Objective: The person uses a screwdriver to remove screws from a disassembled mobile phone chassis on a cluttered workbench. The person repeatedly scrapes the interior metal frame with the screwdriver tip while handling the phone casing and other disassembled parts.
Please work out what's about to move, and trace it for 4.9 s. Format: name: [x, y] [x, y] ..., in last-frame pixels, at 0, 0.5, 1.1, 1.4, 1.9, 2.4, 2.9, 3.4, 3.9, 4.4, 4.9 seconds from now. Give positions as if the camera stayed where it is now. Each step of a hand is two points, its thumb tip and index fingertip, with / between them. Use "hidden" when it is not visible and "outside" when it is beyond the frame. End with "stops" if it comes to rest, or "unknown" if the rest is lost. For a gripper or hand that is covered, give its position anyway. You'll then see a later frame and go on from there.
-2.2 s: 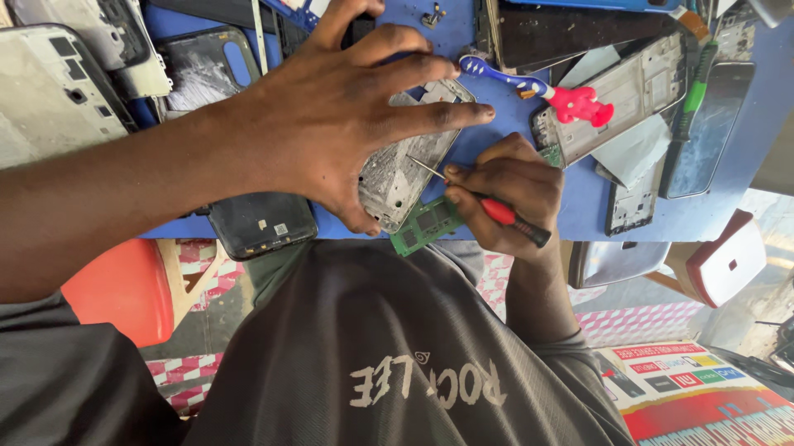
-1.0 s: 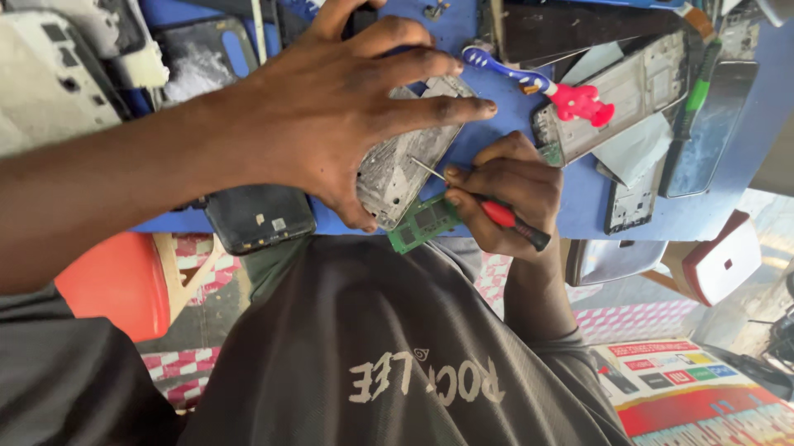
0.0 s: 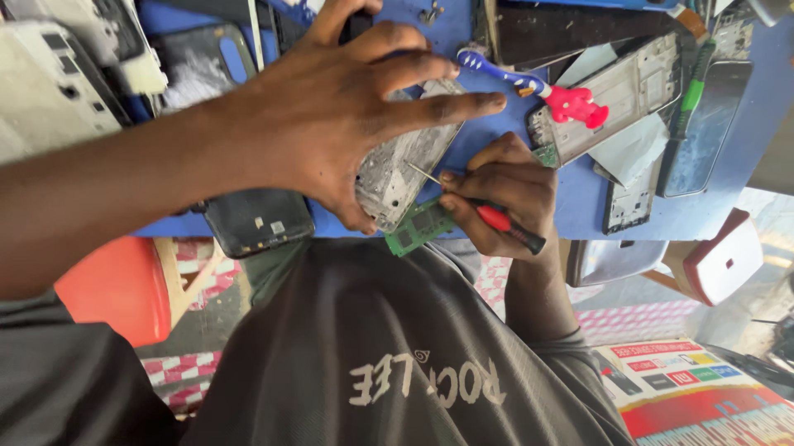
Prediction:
red and black screwdriver: [489, 214] [490, 206] [512, 204] [513, 194] [504, 185] [500, 180] [478, 174] [452, 172] [438, 189] [445, 184] [446, 187]
silver metal phone chassis: [404, 161] [405, 159] [405, 154] [410, 144] [415, 142] [409, 148] [400, 148] [399, 144] [399, 147] stops
left hand: [360, 235]/[494, 109] [359, 238]/[496, 108] [358, 233]/[487, 110] [359, 221]/[483, 112] [387, 223]/[521, 92] [378, 231]/[496, 87] [345, 238]/[507, 86] [331, 221]/[484, 75] [345, 226]/[482, 81] [346, 227]/[482, 86] [349, 218]/[437, 68]
right hand: [443, 190]/[456, 179] [444, 186]/[462, 184] [467, 181]/[479, 160] [474, 180]/[500, 148] [467, 168]/[498, 134] [464, 191]/[498, 129] [452, 172]/[468, 130] [417, 177]/[430, 132] [411, 194]/[419, 144] [418, 189]/[424, 146] [420, 190]/[427, 147]

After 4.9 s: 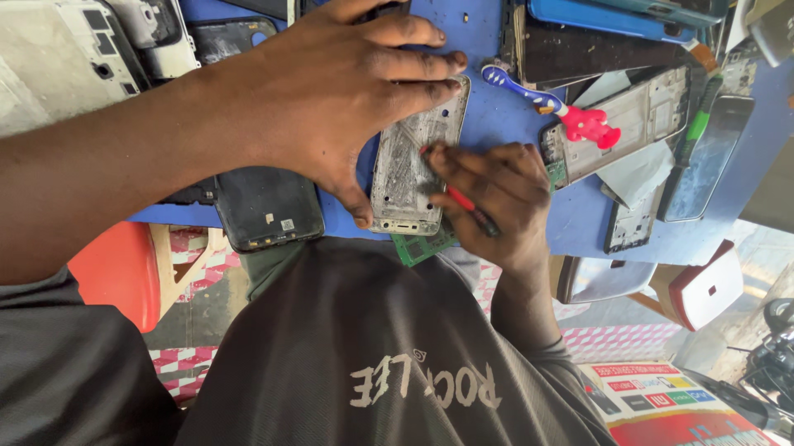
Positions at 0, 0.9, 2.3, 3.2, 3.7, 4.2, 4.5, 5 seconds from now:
red and black screwdriver: [455, 196] [470, 216] [537, 185] [459, 172] [464, 166] [464, 163] [462, 167] [470, 159]
silver metal phone chassis: [417, 156] [417, 157] [417, 175] [424, 160] [429, 165] stops
left hand: [357, 219]/[457, 79] [357, 215]/[450, 85] [376, 225]/[497, 99] [371, 207]/[403, 116] [374, 214]/[415, 122] [372, 211]/[415, 125] [374, 208]/[412, 127] [379, 208]/[416, 121]
right hand: [429, 197]/[440, 155] [458, 201]/[462, 186] [517, 178]/[529, 152] [466, 186]/[463, 171] [473, 173]/[468, 175] stops

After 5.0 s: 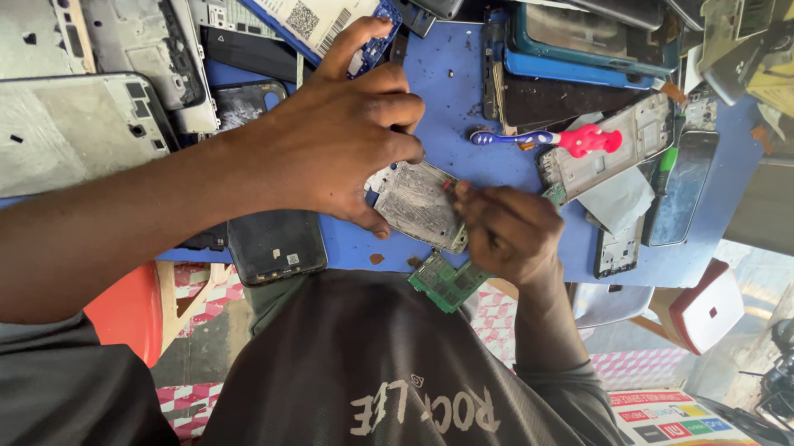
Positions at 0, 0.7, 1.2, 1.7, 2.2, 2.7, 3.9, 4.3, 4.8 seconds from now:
red and black screwdriver: [463, 193] [460, 193] [452, 209] [450, 207] [450, 212] [451, 210] [452, 206] [453, 206] [447, 208]

